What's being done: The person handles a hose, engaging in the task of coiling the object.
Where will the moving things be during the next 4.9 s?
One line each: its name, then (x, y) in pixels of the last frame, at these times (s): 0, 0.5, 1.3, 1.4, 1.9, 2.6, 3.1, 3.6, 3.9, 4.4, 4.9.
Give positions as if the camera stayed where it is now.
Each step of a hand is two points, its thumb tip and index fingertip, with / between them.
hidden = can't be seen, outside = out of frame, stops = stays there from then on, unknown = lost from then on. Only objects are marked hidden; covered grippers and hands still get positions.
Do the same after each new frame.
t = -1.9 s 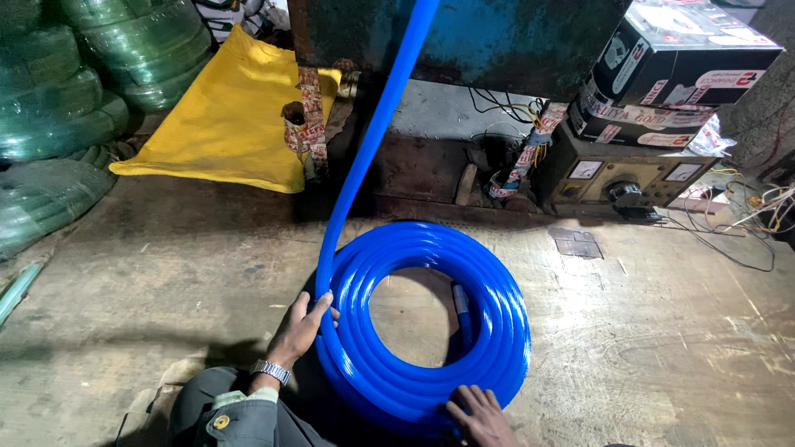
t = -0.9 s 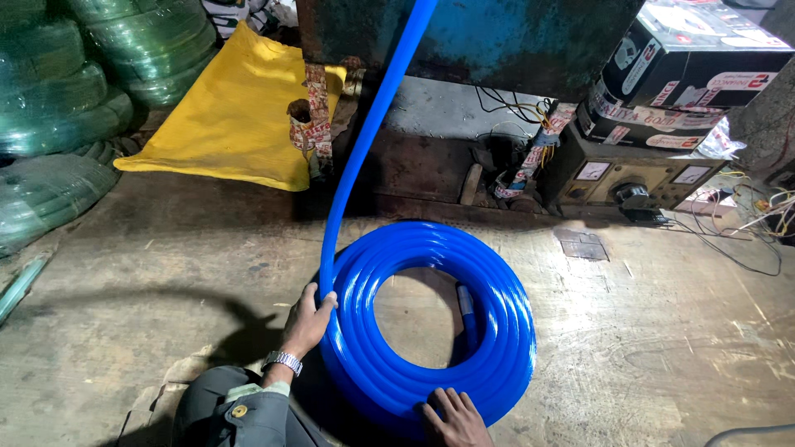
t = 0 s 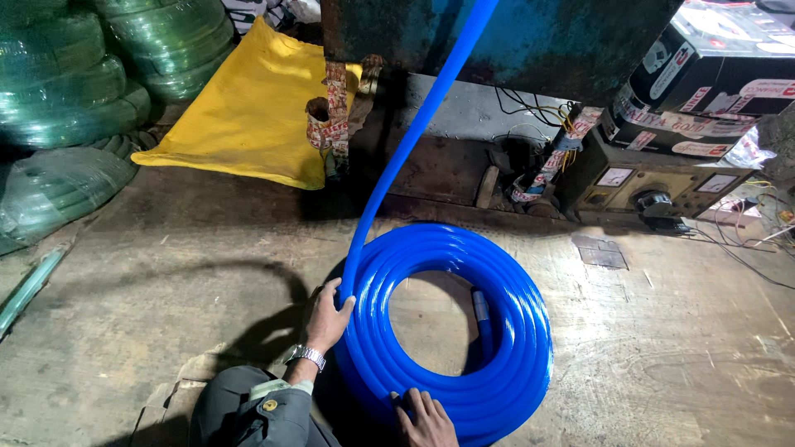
blue coiled hose: (432, 248) (432, 248) (429, 246) (418, 243) (416, 237) (420, 240) (425, 240) stops
left hand: (352, 297)/(339, 278) (354, 295)/(345, 276) (352, 285)/(353, 271) (354, 285)/(354, 269) (355, 282)/(355, 267) (357, 282)/(360, 273) stops
right hand: (403, 406)/(391, 392) (391, 396)/(384, 386) (405, 299)/(404, 284) (410, 256)/(416, 250) (448, 62)/(499, 18) (530, 156)/(538, 149) (528, 182)/(530, 174) (524, 194)/(527, 186) (528, 202)/(530, 192) (525, 215)/(528, 204) (527, 225)/(531, 221)

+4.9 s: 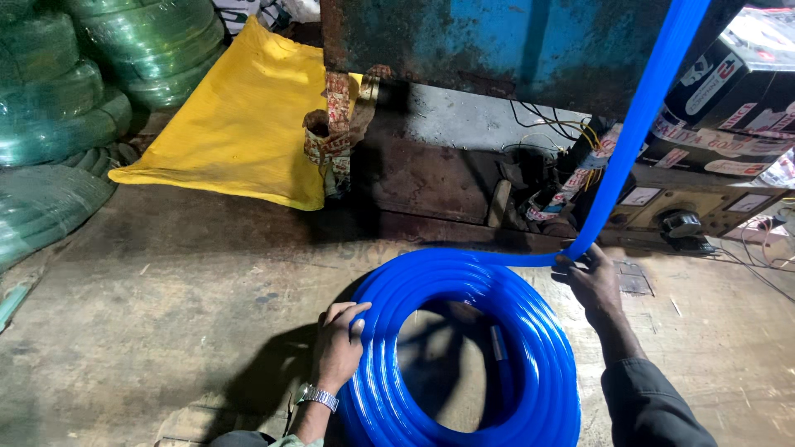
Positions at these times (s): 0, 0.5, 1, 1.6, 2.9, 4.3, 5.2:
blue coiled hose: (446, 273) (444, 274) (441, 273) (442, 273) (456, 276) (461, 281) (463, 283)
left hand: (357, 321)/(368, 306) (338, 311)/(345, 296) (359, 327)/(351, 320) (353, 324)/(348, 316) (354, 327)/(354, 310) (352, 354)/(349, 338) (359, 367)/(347, 343)
right hand: (556, 257)/(560, 251) (559, 277)/(566, 262) (565, 288)/(566, 274) (573, 283)/(575, 277) (594, 343)/(604, 335) (592, 382)/(602, 367) (588, 416)/(592, 388)

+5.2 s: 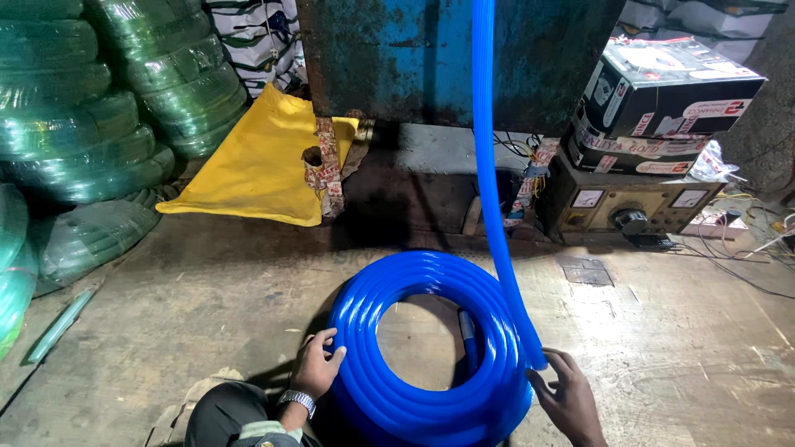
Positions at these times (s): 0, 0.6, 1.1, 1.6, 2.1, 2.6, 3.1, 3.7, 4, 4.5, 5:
blue coiled hose: (424, 272) (425, 274) (434, 269) stops
left hand: (343, 348)/(335, 330) (389, 319)/(397, 317) (482, 294)/(470, 268) (456, 336)/(472, 331) (448, 357)/(470, 387) (450, 353)/(477, 359) (407, 315)/(428, 322) (413, 337)/(431, 348) (406, 344)/(432, 366) (415, 385)/(420, 398) (407, 386)/(414, 394)
right hand: (526, 372)/(532, 352) (537, 400)/(521, 364) (539, 391)/(517, 375) (537, 360)/(545, 361) (522, 363)/(534, 368) (533, 361)/(541, 365) (541, 358)/(551, 356) (532, 368)/(542, 365) (526, 368)/(538, 365) (528, 374)/(538, 365) (531, 373)/(542, 351)

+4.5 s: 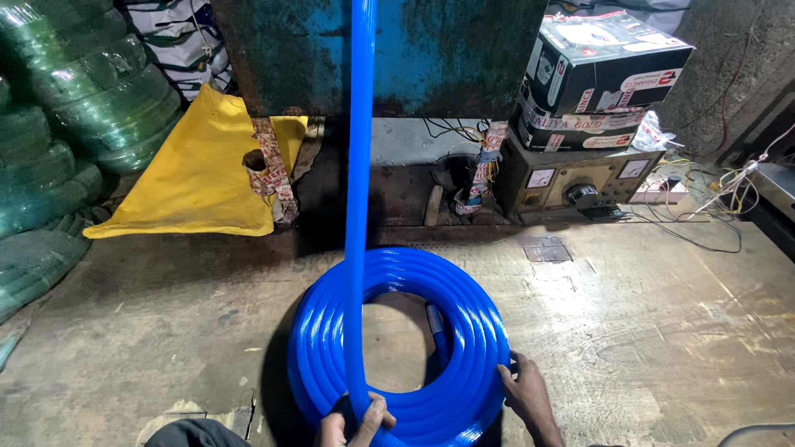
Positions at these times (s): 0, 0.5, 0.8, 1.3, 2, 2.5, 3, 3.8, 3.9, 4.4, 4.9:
left hand: (379, 400)/(386, 412) (372, 400)/(382, 406) (369, 420)/(379, 415) (352, 428)/(363, 430) (345, 440)/(351, 424) (315, 394)/(308, 387) (290, 359)/(298, 391) (285, 349)/(293, 361) (290, 347)/(291, 362) (291, 341)/(291, 345) (288, 336)/(287, 334)
right hand: (498, 363)/(507, 352) (500, 363)/(509, 338) (498, 372)/(506, 343) (494, 382)/(511, 352) (466, 421)/(512, 389) (466, 423)/(506, 390) outside/(456, 434) (468, 443)/(453, 429) (467, 446)/(451, 427) outside outside/(404, 438)

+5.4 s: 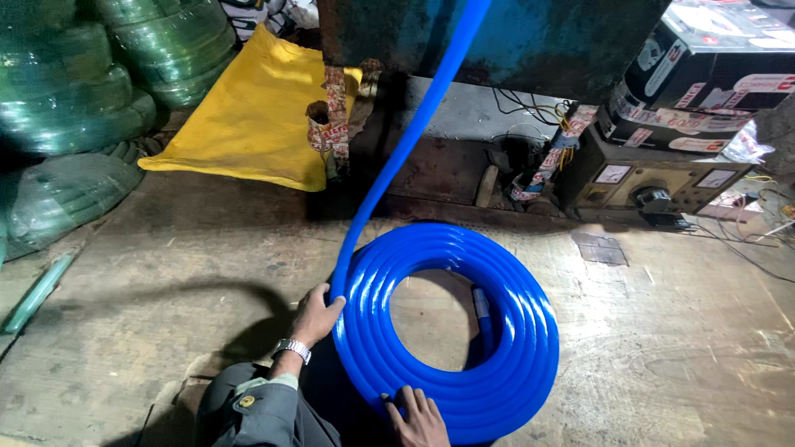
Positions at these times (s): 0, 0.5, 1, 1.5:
left hand: (342, 297)/(329, 286) (345, 292)/(333, 280) (345, 293)/(335, 286) (343, 282)/(344, 265)
right hand: (391, 408)/(385, 395) (388, 412)/(384, 396) (377, 409)/(372, 386) (362, 398)/(364, 373)

